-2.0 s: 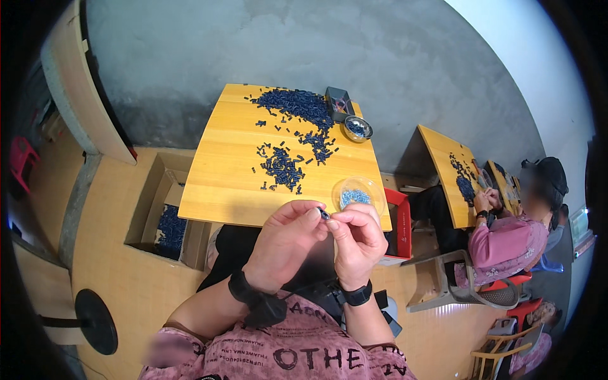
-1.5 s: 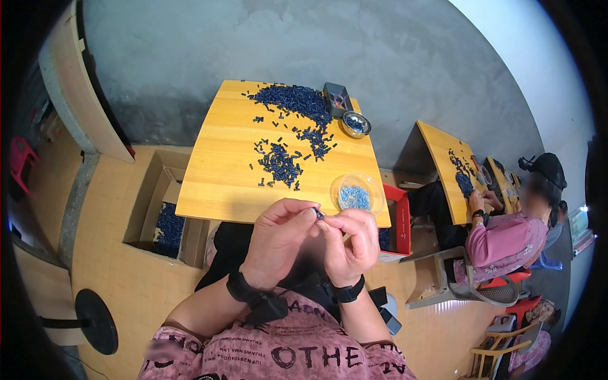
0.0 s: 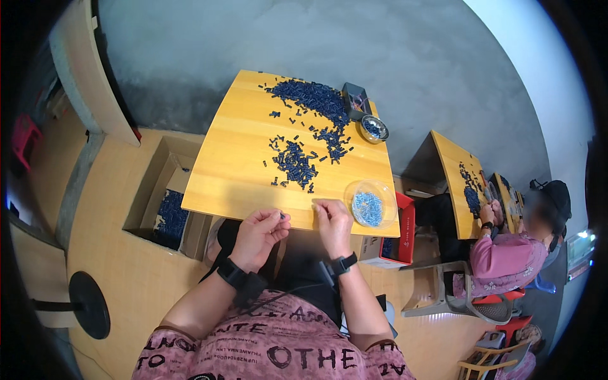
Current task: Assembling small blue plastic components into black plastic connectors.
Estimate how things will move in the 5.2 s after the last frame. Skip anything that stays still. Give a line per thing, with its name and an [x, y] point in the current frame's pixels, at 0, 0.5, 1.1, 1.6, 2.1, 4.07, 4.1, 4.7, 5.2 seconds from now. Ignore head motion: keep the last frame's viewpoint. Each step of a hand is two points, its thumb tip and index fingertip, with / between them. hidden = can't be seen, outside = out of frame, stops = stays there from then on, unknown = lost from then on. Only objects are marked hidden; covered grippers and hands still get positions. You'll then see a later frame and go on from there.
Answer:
dark plastic connector: [282, 216] [282, 218] [296, 217] [321, 231] [328, 239] [322, 245] [321, 244] [309, 228] [293, 206]
left hand: [276, 214]/[279, 214] [275, 215]/[279, 214] [286, 215]/[293, 209] [310, 230]/[317, 222] [316, 237]/[323, 229] [314, 247]/[316, 241] [313, 246]/[316, 240] [303, 226]/[311, 220] [293, 207]/[292, 202]
right hand: [320, 207]/[320, 203] [308, 192]/[316, 194] [328, 215]/[328, 213] [334, 247]/[347, 240] [335, 254]/[346, 254] [327, 253]/[331, 252] [326, 252]/[331, 251] [314, 235]/[320, 233] [298, 213]/[302, 213]

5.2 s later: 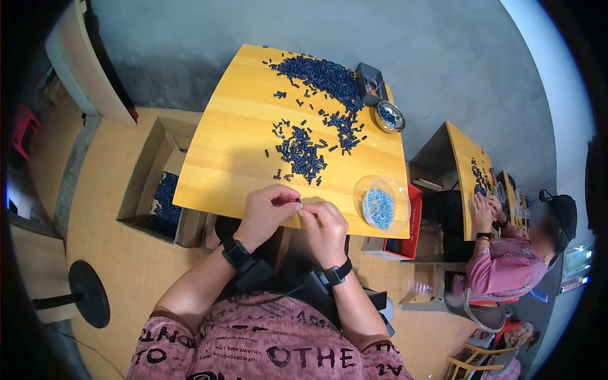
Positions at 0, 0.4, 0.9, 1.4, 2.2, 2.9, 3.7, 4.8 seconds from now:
left hand: [298, 204]/[297, 198] [296, 203]/[297, 196] [297, 203]/[297, 200] [296, 212]/[298, 209] [290, 205]/[296, 190] [300, 200]/[301, 187] [300, 213]/[300, 210] [220, 174]/[221, 163]
right hand: [304, 211]/[307, 212] [304, 205]/[306, 202] [303, 204]/[307, 202] [300, 207]/[306, 207] [304, 209]/[307, 204] [304, 201]/[307, 201] [304, 208]/[308, 208] [383, 205]/[385, 201]

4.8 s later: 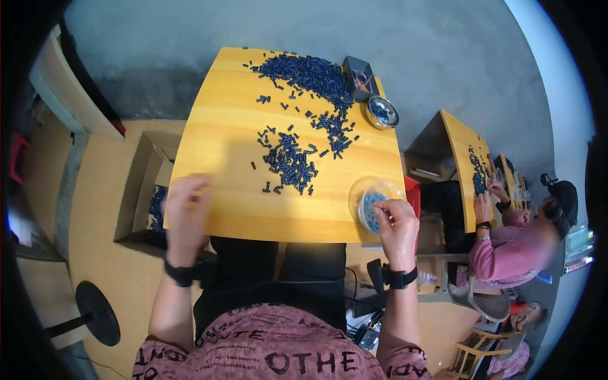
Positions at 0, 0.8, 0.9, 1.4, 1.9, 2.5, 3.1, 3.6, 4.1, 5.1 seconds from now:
dark plastic connector: hidden hidden hidden [308, 176] [317, 243] [328, 260] [335, 273] [329, 274] [312, 264] [280, 231]
left hand: [207, 193]/[207, 181] [298, 182]/[298, 180] [300, 183]/[299, 181] [302, 182]/[305, 173] [311, 248]/[319, 237] [317, 258]/[325, 255] [322, 272]/[325, 265] [319, 271]/[320, 269] [303, 263]/[301, 263] [270, 228]/[275, 225]
right hand: [381, 210]/[382, 206] [367, 213]/[368, 210] [369, 212]/[370, 210] [385, 207]/[388, 208] [346, 259]/[348, 250] [343, 283]/[358, 268] [346, 279]/[357, 281] [338, 281]/[346, 271] [319, 271]/[320, 266] [310, 189]/[312, 188]

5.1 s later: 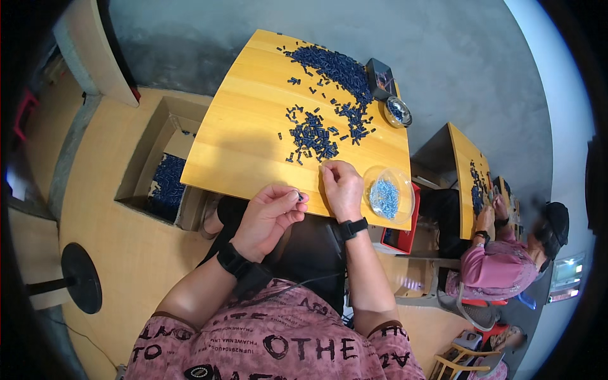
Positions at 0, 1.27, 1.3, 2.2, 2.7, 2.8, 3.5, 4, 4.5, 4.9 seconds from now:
dark plastic connector: [300, 198] [373, 251] [373, 251] [374, 246] [336, 205] [331, 197] [320, 185] [319, 185] hidden hidden
left hand: [291, 194]/[295, 192] [361, 247]/[367, 238] [362, 247]/[368, 239] [366, 244]/[372, 235] [335, 198]/[335, 194] [329, 190]/[328, 189] [319, 182]/[319, 177] [319, 186]/[321, 180] [316, 188]/[317, 184] [314, 191]/[319, 185]
right hand: [327, 168]/[329, 167] [370, 264]/[382, 259] [369, 264]/[382, 260] [373, 252]/[385, 255] [339, 211]/[345, 211] [333, 204]/[338, 203] [322, 189]/[327, 189] [322, 191]/[325, 188] [318, 189]/[322, 189] [317, 194]/[324, 193]

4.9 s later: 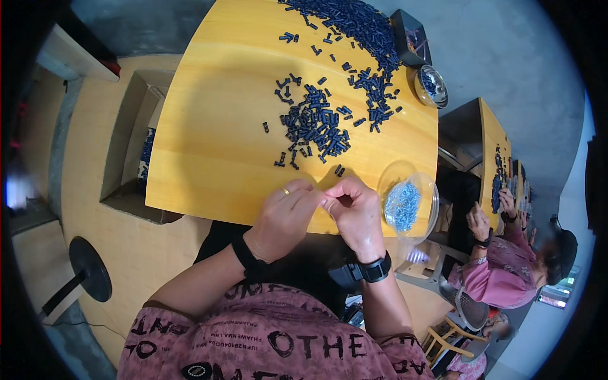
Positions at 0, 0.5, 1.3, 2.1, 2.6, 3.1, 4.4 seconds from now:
dark plastic connector: hidden hidden hidden hidden hidden [308, 197] [318, 234]
left hand: [315, 201]/[321, 197] [317, 196]/[321, 191] [209, 154]/[208, 142] [325, 136]/[325, 135] [320, 127]/[318, 123] [304, 201]/[314, 187] [308, 238]/[317, 228]
right hand: [320, 199]/[329, 198] [321, 191]/[323, 192] [343, 179]/[347, 164] [394, 204]/[400, 197] [397, 192]/[401, 188] [400, 189]/[401, 186] [394, 189]/[395, 182]

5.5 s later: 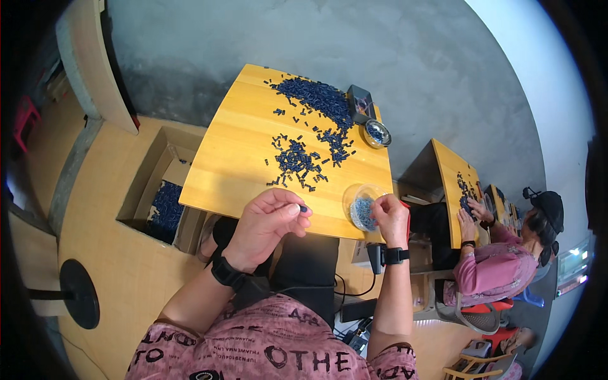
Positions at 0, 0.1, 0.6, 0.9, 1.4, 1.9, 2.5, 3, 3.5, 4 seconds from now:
dark plastic connector: [303, 209] [305, 212] [314, 225] [308, 221] [308, 225] [315, 230] [315, 237] [313, 234] [311, 232] [296, 229]
small light blue component: [373, 201] [375, 203] [325, 226] [318, 224] [329, 226] [325, 229] [320, 237] hidden hidden hidden
left hand: [292, 208]/[297, 201] [296, 212]/[301, 202] [309, 226]/[312, 217] [307, 227]/[308, 214] [303, 227]/[308, 221] [308, 232]/[313, 213] [307, 234]/[313, 223] [306, 231]/[311, 223] [302, 230]/[306, 223] [291, 227]/[292, 223]
right hand: [373, 205]/[376, 206] [377, 204]/[378, 205] [332, 232]/[332, 221] [322, 234]/[323, 221] [330, 230]/[332, 224] [331, 231]/[339, 223] [325, 240]/[330, 236] [319, 238]/[324, 233] [320, 238]/[321, 230] [304, 233]/[304, 225]

